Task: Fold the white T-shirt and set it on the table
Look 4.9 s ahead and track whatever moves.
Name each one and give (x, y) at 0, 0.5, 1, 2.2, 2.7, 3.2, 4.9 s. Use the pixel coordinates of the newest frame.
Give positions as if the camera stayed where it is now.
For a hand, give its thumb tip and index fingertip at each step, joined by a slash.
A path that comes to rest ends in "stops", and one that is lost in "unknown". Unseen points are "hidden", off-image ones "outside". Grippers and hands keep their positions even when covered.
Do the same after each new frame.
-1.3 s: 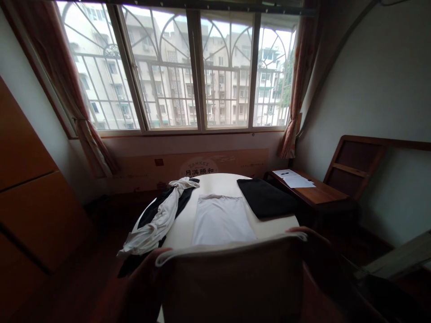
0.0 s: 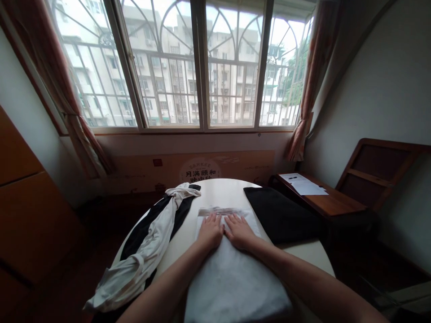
white T-shirt: (232, 265) (232, 265) (232, 265) (231, 262) (228, 253) (231, 256) (285, 153)
left hand: (221, 225)/(220, 215) (215, 224)/(212, 213) (230, 308)/(227, 275) outside (215, 314)/(226, 308) unknown
right hand: (225, 230)/(225, 217) (235, 220)/(236, 209) (253, 304)/(246, 272) outside/(232, 310) (284, 319)/(262, 297) (284, 310)/(267, 294) (325, 136)/(324, 136)

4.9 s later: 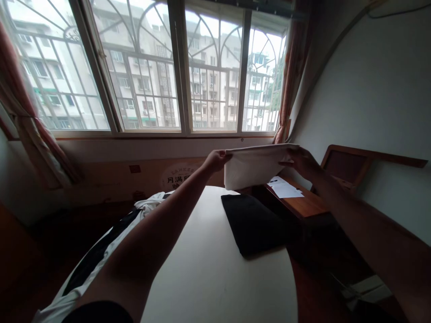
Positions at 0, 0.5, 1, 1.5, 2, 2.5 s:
white T-shirt: (255, 165) (255, 220) stops
left hand: (233, 157)/(234, 158) (240, 244)/(250, 241) unknown
right hand: (286, 151)/(286, 151) (292, 232)/(284, 227) (293, 235)/(286, 232) (251, 223)/(250, 211) (212, 238)/(212, 228) (193, 261)/(195, 246)

